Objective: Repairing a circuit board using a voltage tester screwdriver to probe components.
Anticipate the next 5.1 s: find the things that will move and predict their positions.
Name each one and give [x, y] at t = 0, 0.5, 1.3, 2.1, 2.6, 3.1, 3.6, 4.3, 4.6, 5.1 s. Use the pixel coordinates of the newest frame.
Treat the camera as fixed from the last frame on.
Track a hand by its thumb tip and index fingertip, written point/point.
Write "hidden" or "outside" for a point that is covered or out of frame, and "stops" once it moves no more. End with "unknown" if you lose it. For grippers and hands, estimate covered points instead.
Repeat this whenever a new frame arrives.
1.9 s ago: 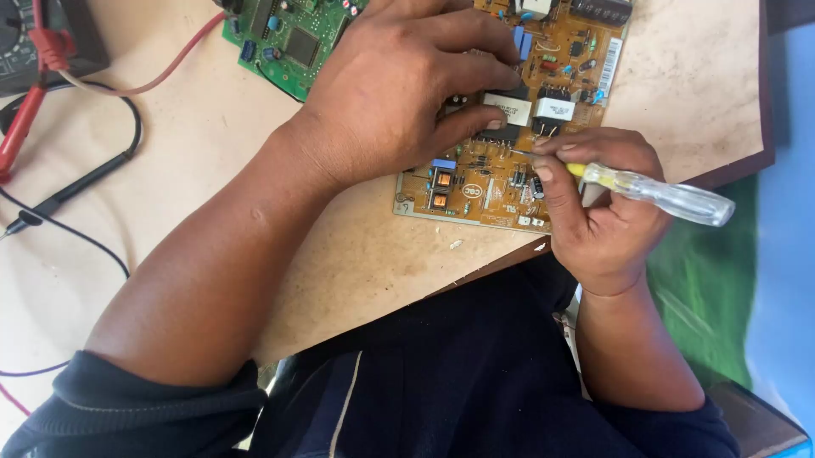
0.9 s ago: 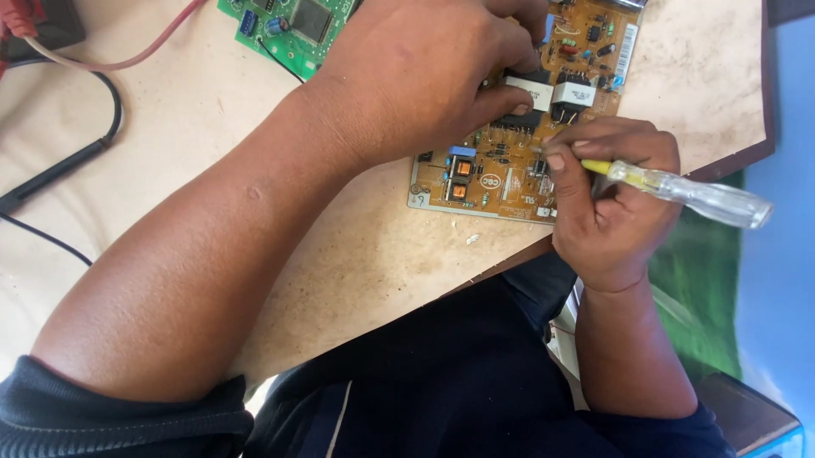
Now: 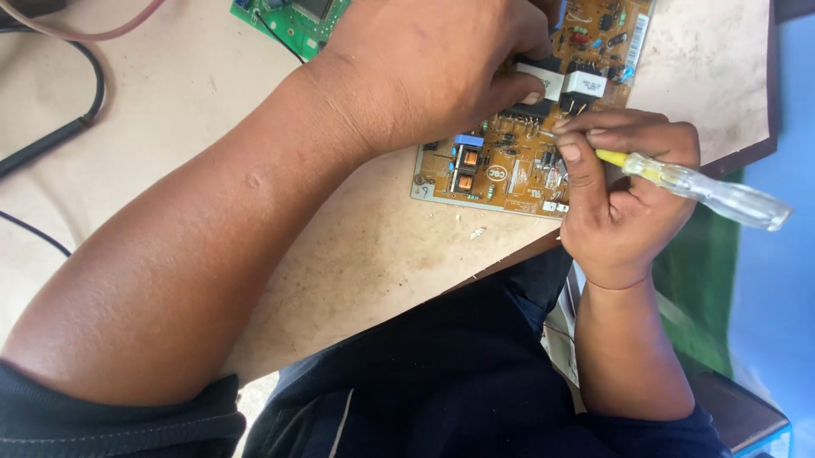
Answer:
clear and yellow voltage tester screwdriver: [667, 176] [667, 170] [670, 154] [678, 151] [672, 161] [663, 172] [663, 171] [667, 163] [666, 161] [650, 168]

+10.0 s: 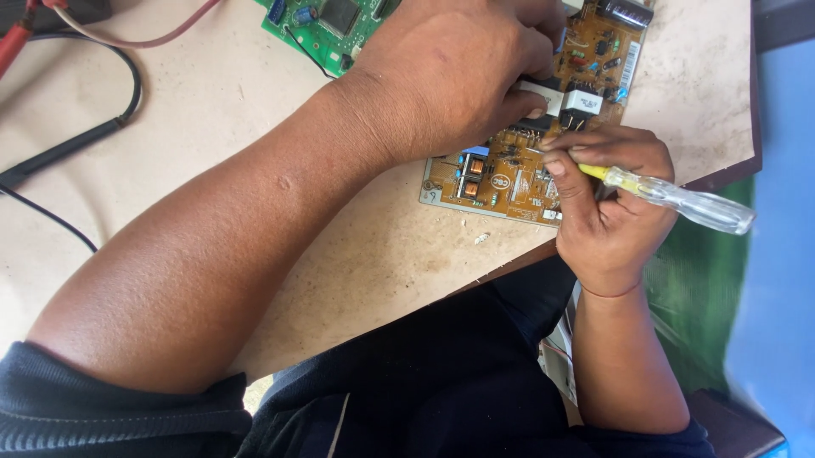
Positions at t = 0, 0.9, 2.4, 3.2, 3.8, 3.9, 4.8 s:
clear and yellow voltage tester screwdriver: [643, 187] [647, 186] [652, 183] [642, 189] [638, 195] [644, 192] [630, 198]

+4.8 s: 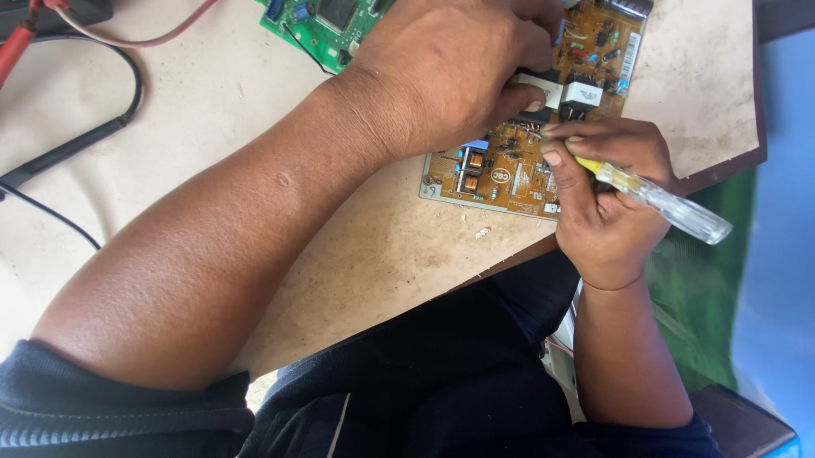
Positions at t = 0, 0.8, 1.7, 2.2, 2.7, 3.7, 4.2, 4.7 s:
clear and yellow voltage tester screwdriver: [633, 186] [637, 190] [603, 235] [628, 220] [612, 234] [689, 243] [659, 239] [657, 223]
left hand: [523, 97]/[525, 71] [523, 102]/[522, 78] [525, 98]/[528, 72] [505, 124]/[534, 78] [504, 127]/[551, 70] [529, 156]/[557, 87] [530, 146]/[556, 90] [534, 140]/[547, 83]
right hand: [544, 144]/[589, 147] [549, 152]/[600, 151] [546, 175]/[580, 172] [572, 168]/[606, 166] [550, 186]/[568, 185] [668, 219]/[667, 213] [615, 199]/[635, 176] [618, 193]/[643, 159]

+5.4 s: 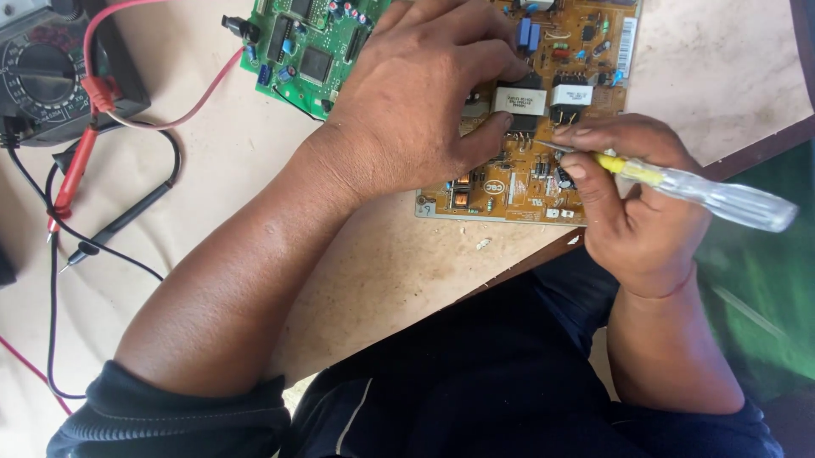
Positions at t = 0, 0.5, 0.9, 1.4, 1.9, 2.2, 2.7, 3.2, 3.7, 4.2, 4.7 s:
clear and yellow voltage tester screwdriver: [662, 179] [637, 200] [642, 196] [618, 224] [607, 224] [613, 213] [620, 209] [627, 207] [627, 204] [633, 196] [634, 196]
right hand: [565, 155]/[591, 135] [547, 165]/[572, 152] [550, 170]/[574, 160] [541, 180]/[552, 174] [535, 184]/[539, 170] [539, 176]/[547, 169] [547, 168]/[566, 165] [547, 173]/[562, 170] [551, 166]/[562, 162] [551, 166]/[566, 154] [546, 169]/[561, 159]

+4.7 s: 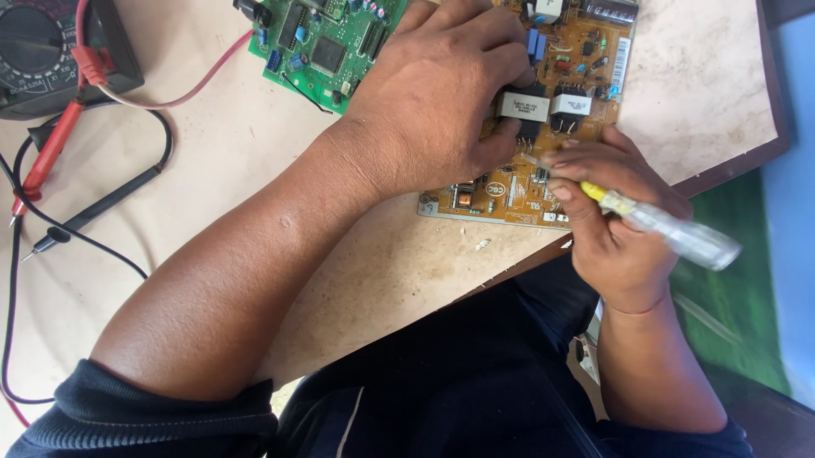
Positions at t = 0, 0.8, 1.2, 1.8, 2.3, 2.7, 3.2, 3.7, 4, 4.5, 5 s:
clear and yellow voltage tester screwdriver: [630, 209] [609, 228] [600, 227] [604, 226] [590, 232] [589, 238] [621, 216] [624, 209] stops
left hand: [497, 125]/[503, 87] [500, 125]/[507, 84] [500, 125]/[506, 85] [496, 127]/[506, 85] [499, 126]/[503, 87] [496, 128]/[502, 85] [492, 121]/[499, 86] [465, 182]/[469, 159] [490, 283]/[507, 203] [476, 299]/[508, 238] [482, 299]/[507, 240]
right hand: [548, 178]/[565, 170] [538, 188]/[552, 184] [534, 180]/[549, 177] [535, 185]/[549, 178] [524, 185]/[535, 181] [517, 186]/[527, 184] [552, 176]/[571, 172] [560, 172]/[573, 161] [544, 180]/[572, 169] [535, 193]/[563, 175] [539, 196]/[567, 178]

